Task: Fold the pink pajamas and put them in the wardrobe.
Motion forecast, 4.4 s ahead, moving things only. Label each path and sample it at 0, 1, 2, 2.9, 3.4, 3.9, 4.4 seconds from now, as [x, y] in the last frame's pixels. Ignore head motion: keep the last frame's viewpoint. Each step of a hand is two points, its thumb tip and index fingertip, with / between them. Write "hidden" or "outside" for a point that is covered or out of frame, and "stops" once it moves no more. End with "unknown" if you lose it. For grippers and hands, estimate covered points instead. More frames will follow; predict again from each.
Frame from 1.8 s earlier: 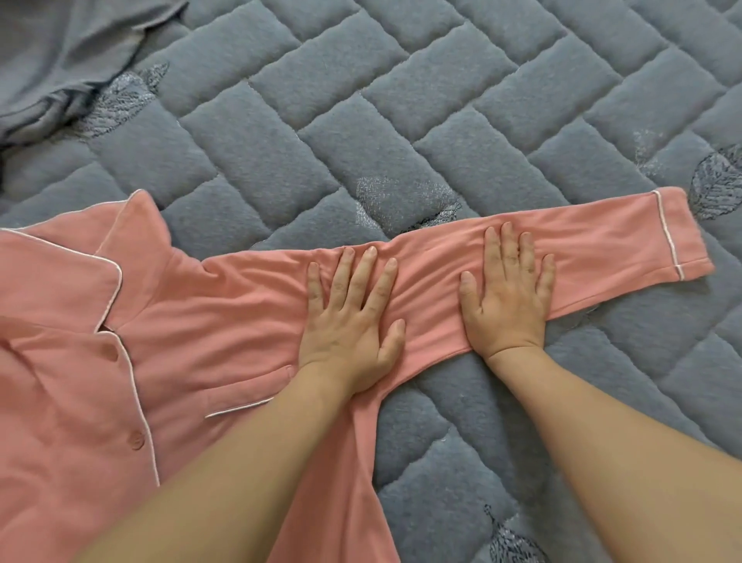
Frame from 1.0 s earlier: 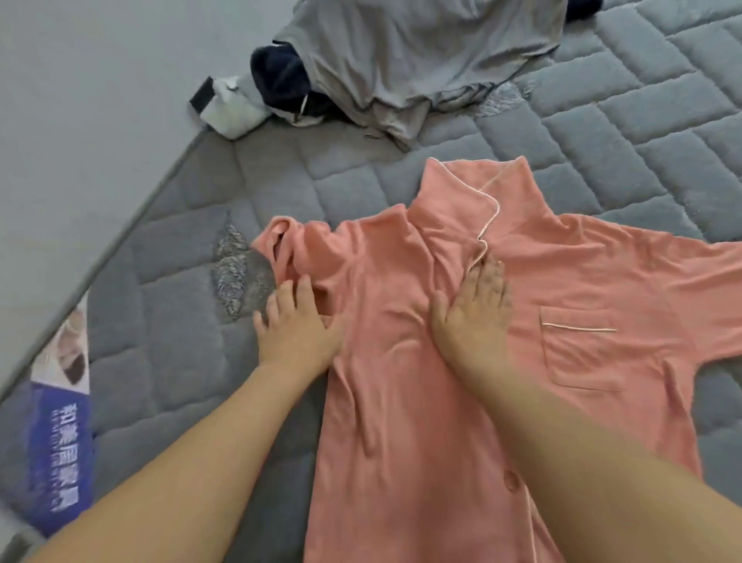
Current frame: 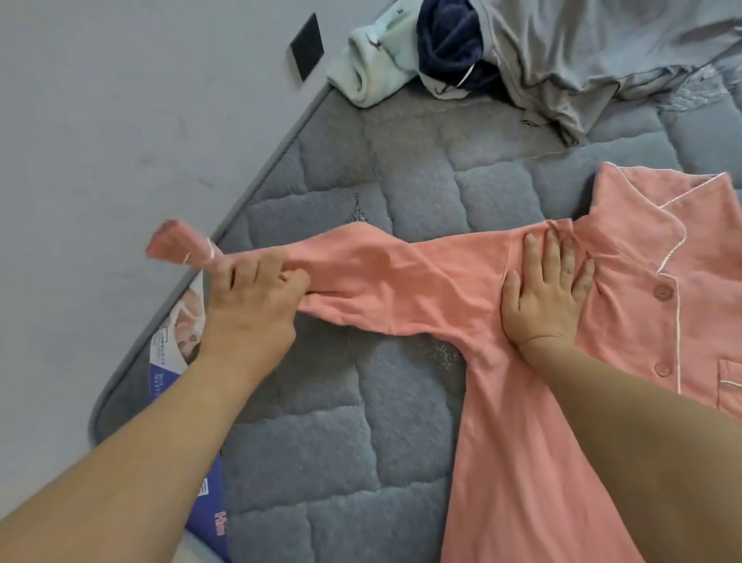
pink pajama top: [655, 441] [648, 424] [657, 426] [676, 380] [671, 388] [701, 470] [685, 416]
left hand: [274, 303]/[293, 285] [191, 281]/[180, 247] [425, 234]/[427, 224] [597, 194]/[594, 183] [596, 193]/[587, 176] [620, 309]/[619, 288] [620, 295]/[608, 246]
right hand: [516, 274]/[538, 236] [516, 273]/[540, 236] [517, 272]/[542, 235] [706, 222]/[711, 218] [703, 227]/[704, 212] outside [658, 284]/[662, 246]

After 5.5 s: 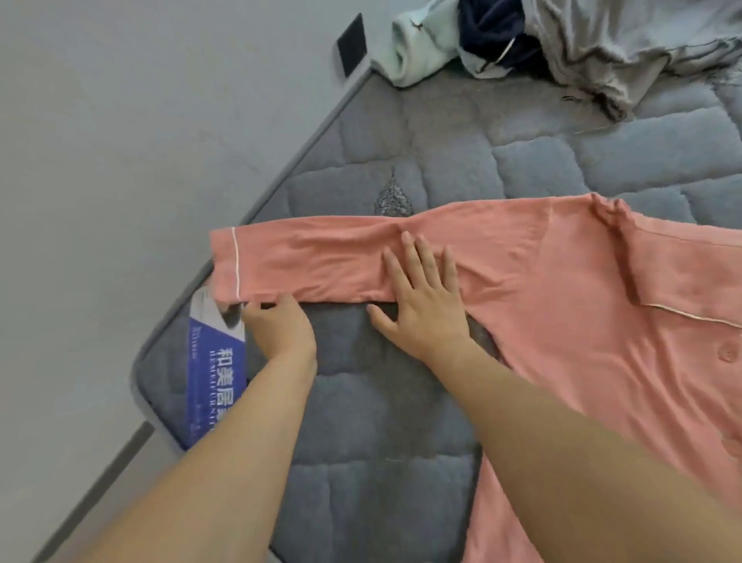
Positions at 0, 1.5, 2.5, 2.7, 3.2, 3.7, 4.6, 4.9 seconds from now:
pink pajama top: [672, 441] [721, 454] [739, 467] [721, 493] outside outside outside outside
left hand: [285, 297]/[270, 299] [730, 305]/[710, 250] outside outside outside outside outside [621, 259]/[578, 228]
right hand: [377, 307]/[390, 254] outside outside outside outside outside outside outside

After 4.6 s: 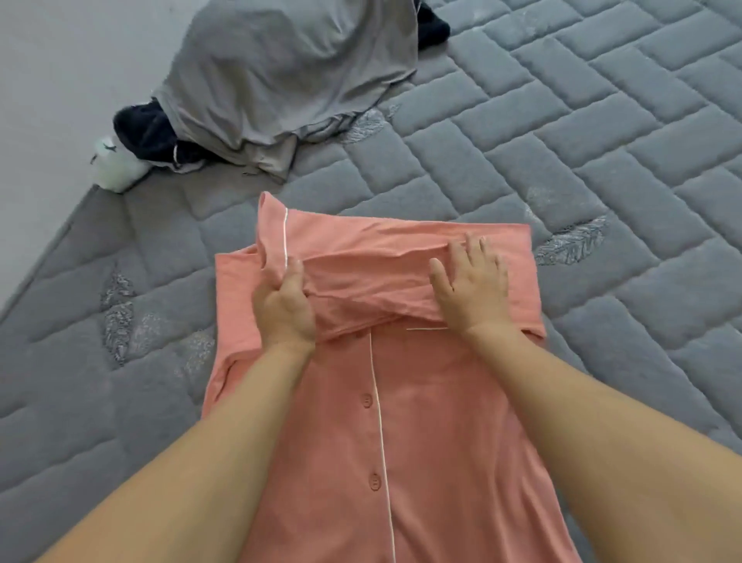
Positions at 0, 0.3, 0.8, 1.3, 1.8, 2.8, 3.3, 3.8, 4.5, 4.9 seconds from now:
pink pajama top: [383, 406] [375, 403] [374, 389] [382, 421] [376, 447] [369, 382] [379, 340] [373, 335] [365, 331] [356, 330]
left hand: [294, 258]/[301, 262] [269, 289]/[235, 274] [296, 283]/[259, 273] [293, 309]/[263, 287] outside/[297, 530] [200, 377]/[212, 363] [305, 272]/[296, 248] [238, 244]/[225, 249] [245, 304]/[231, 326] [251, 323]/[252, 324]
right hand: [433, 260]/[449, 240] [389, 280]/[413, 242] [397, 286]/[417, 248] [403, 294]/[424, 255] outside/[489, 539] [518, 391]/[511, 379] [434, 246]/[446, 226] [430, 252]/[445, 234] [335, 246]/[356, 227] [269, 256]/[288, 262]

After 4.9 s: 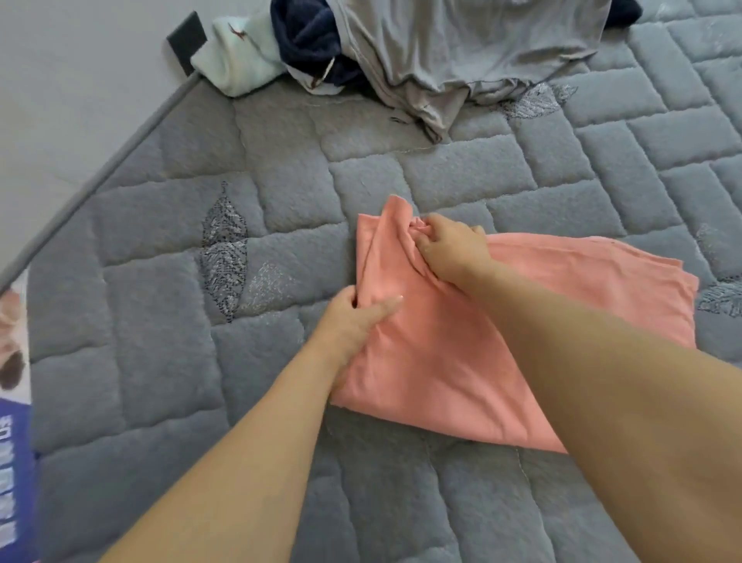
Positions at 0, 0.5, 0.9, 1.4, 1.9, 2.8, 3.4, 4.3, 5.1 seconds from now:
pink pajama top: [499, 337] [202, 212] [481, 401] [548, 500] [477, 433] [463, 423] outside hidden hidden
left hand: [398, 306]/[387, 305] outside outside outside [419, 370]/[395, 366] [435, 384]/[410, 380] outside unknown
right hand: [412, 227]/[424, 238] outside outside outside/[708, 498] [510, 295]/[518, 306] [495, 317]/[512, 310] outside unknown

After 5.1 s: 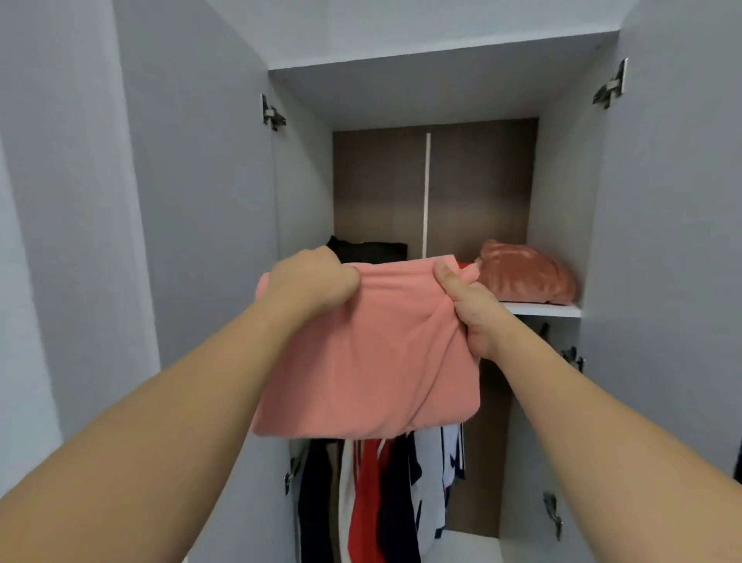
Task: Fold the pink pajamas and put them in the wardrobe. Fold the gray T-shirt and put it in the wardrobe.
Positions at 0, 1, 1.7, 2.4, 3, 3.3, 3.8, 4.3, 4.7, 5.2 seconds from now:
pink pajama top: [371, 348] [421, 202] [488, 242] [484, 268] [464, 247] [464, 247] [464, 247] hidden hidden hidden
left hand: [338, 280]/[328, 288] [415, 172]/[410, 174] [480, 225]/[473, 223] [492, 259]/[489, 259] [490, 214]/[484, 206] [505, 214]/[505, 199] [592, 212]/[598, 180] unknown
right hand: [432, 258]/[427, 281] [469, 162]/[466, 178] [512, 213]/[530, 217] [507, 260]/[513, 265] [520, 216]/[528, 208] [531, 214]/[546, 195] [640, 227]/[671, 184] unknown

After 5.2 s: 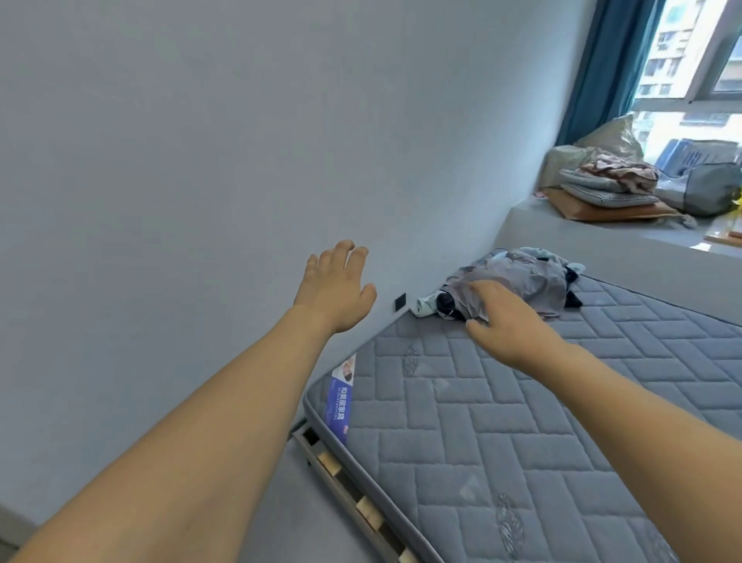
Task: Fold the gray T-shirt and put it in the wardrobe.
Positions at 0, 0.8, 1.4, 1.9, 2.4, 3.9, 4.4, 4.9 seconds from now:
gray T-shirt: [516, 281] [516, 281] [497, 294] [502, 288] [499, 301] [522, 406] [486, 372] [545, 395]
left hand: [368, 280]/[361, 246] [440, 329]/[442, 321] [483, 324]/[484, 326] [493, 325]/[491, 326] [476, 369]/[480, 359] [475, 478]/[486, 459] [438, 384]/[432, 388] [552, 346]/[534, 344]
right hand: [471, 319]/[471, 283] [485, 338]/[494, 328] [515, 351]/[531, 347] [514, 351]/[532, 347] [511, 353]/[512, 341] [524, 531]/[542, 508] [470, 438]/[463, 436] [560, 411]/[549, 422]

